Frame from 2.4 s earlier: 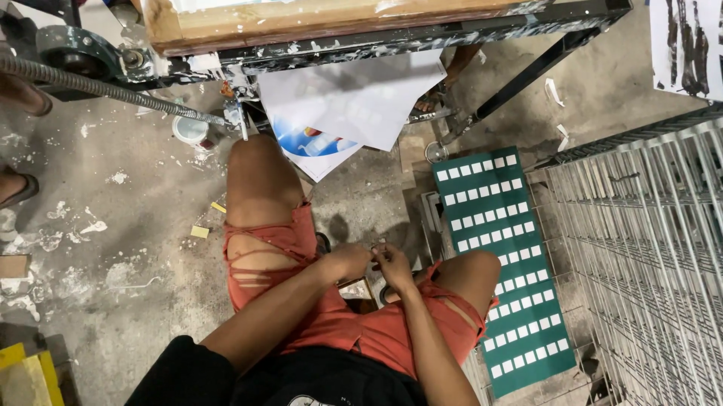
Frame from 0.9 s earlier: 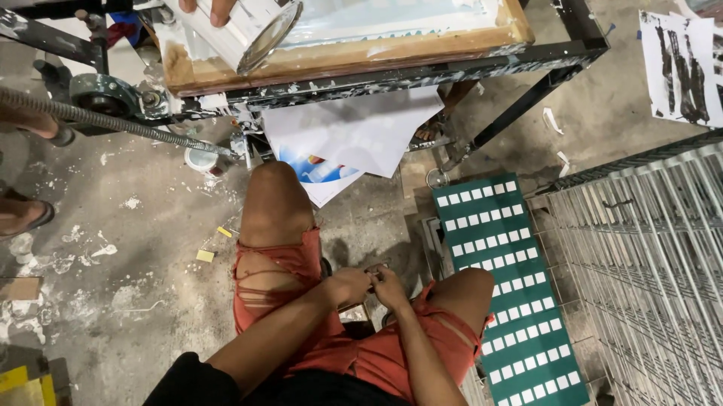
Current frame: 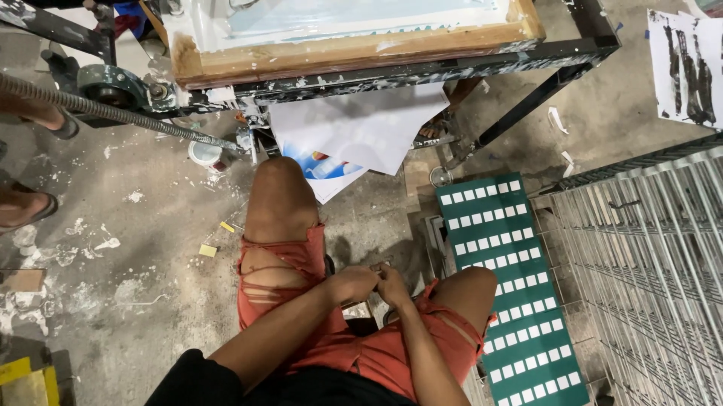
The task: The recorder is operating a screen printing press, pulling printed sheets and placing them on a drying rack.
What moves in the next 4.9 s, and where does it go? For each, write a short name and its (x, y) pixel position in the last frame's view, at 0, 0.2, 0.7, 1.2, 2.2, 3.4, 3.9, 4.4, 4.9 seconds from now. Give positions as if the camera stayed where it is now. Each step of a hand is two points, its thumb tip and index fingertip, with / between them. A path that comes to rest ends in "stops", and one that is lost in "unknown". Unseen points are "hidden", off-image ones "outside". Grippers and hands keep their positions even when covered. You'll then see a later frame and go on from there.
left hand: (359, 292)/(369, 291) (359, 294)/(364, 294) (364, 294)/(362, 296) (371, 292)/(379, 270) (377, 251)/(390, 212) (427, 326)/(469, 311) (415, 329)/(460, 316) (397, 333)/(437, 306) (396, 344)/(434, 308)
right hand: (376, 279)/(371, 267) (375, 277)/(372, 269) (375, 286)/(371, 274) (379, 276)/(380, 269) (386, 248)/(399, 220) (441, 333)/(483, 327) (424, 340)/(467, 334) (403, 342)/(440, 327) (403, 334)/(441, 321)

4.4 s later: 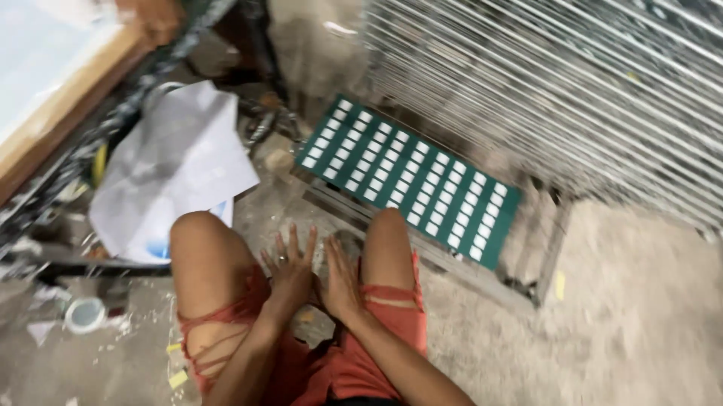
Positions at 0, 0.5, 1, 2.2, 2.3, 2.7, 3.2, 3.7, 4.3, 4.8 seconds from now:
left hand: (313, 276)/(312, 229) (321, 284)/(318, 232) (329, 288)/(326, 235) (317, 293)/(318, 243) (310, 293)/(312, 249) (304, 302)/(303, 269) (306, 299)/(304, 271) stops
right hand: (319, 277)/(328, 240) (317, 272)/(329, 235) (320, 270)/(330, 235) (316, 268)/(327, 236) (310, 267)/(324, 235) (300, 267)/(312, 236) (302, 265)/(313, 236) (303, 265)/(313, 238) (302, 264)/(316, 237) (258, 200)/(267, 181)

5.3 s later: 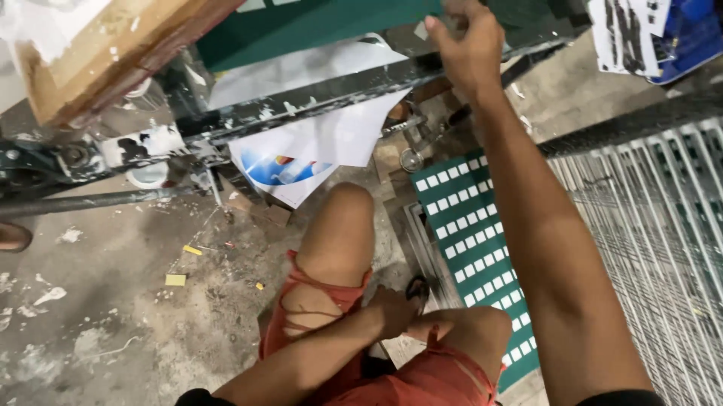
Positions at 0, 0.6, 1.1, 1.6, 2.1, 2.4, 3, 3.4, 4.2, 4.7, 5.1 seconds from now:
green sheet printed with white squares: (311, 23) (288, 28) (297, 25) (397, 73) (527, 303) (564, 354) (541, 376) (530, 359) (553, 395) (546, 384) (540, 376)
left hand: (406, 327)/(408, 307) (409, 325)/(418, 290) (411, 327)/(420, 292) (443, 291)/(452, 271) (414, 291)/(428, 284) (431, 276)/(441, 272) (487, 334)/(511, 323) (485, 339)/(506, 324) (410, 328)/(410, 321) (404, 327)/(404, 323) (409, 330)/(412, 322)
right hand: (430, 23)/(447, 10) (398, 7)/(427, 12) outside (541, 96)/(539, 81) outside outside outside outside outside unknown

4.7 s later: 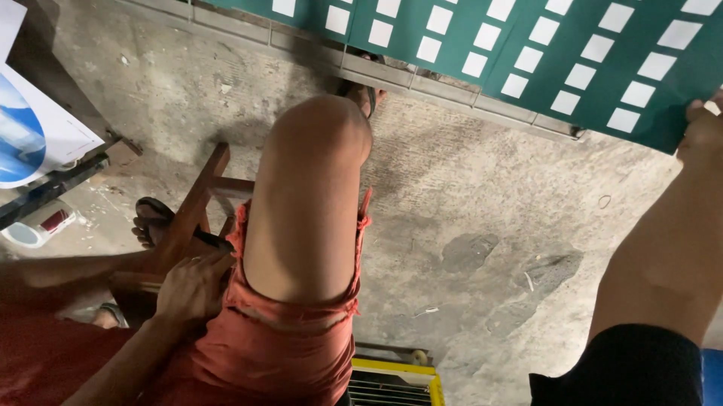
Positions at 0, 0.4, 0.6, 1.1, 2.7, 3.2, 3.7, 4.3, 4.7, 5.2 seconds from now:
green sheet printed with white squares: (631, 63) (618, 51) (611, 45) stops
green sheet printed with white squares: hidden hidden hidden hidden hidden outside outside outside (200, 272) (235, 152)
left hand: (223, 277)/(233, 259) (230, 277)/(239, 252) (232, 274)/(241, 254) (247, 272)/(237, 264) (72, 351)/(77, 302) (99, 322)/(86, 276) (127, 291)/(114, 247) outside outside outside

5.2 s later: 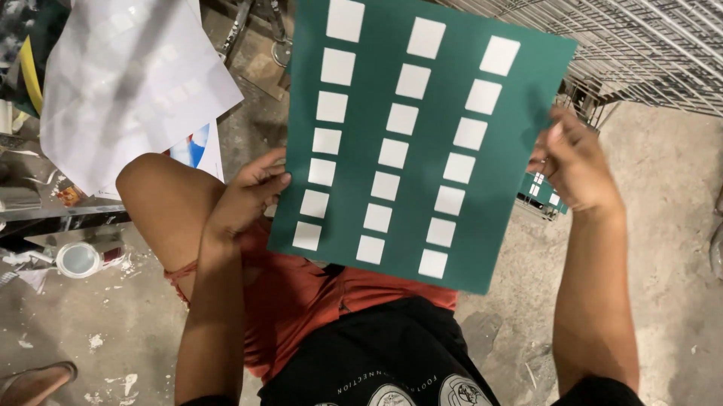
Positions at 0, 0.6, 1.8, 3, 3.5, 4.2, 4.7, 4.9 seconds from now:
green sheet printed with white squares: (404, 141) (391, 130) (396, 126) (368, 54) (361, 56) (352, 44) stops
left hand: (289, 177)/(298, 150) (286, 172)/(294, 145) (289, 163)/(292, 140) (330, 194)/(337, 173) (335, 192)/(344, 173) (335, 186)/(342, 173) (334, 176)/(334, 158) (333, 178)/(331, 174)
right hand: (552, 126)/(542, 110) (494, 189)/(481, 179) (493, 184)/(487, 173) (407, 80)/(404, 76) (400, 82)/(402, 80) (401, 73)/(407, 74) (339, 143)/(344, 121) (321, 166)/(325, 140)

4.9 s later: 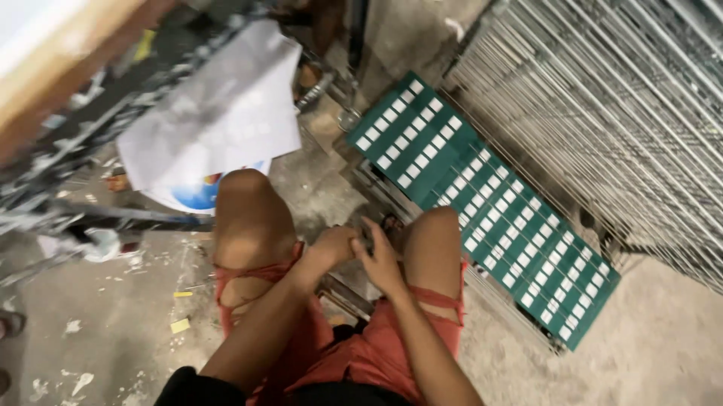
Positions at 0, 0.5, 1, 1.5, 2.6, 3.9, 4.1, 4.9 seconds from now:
left hand: (356, 250)/(355, 246) (344, 247)/(338, 210) (347, 255)/(342, 214) (348, 258)/(344, 217) (351, 256)/(346, 212) (354, 252)/(352, 207) stops
right hand: (354, 240)/(364, 217) (364, 271)/(385, 230) (372, 256)/(383, 225) (364, 259)/(372, 228) (366, 251)/(370, 223) outside (338, 178)/(360, 154) (361, 276)/(390, 241)

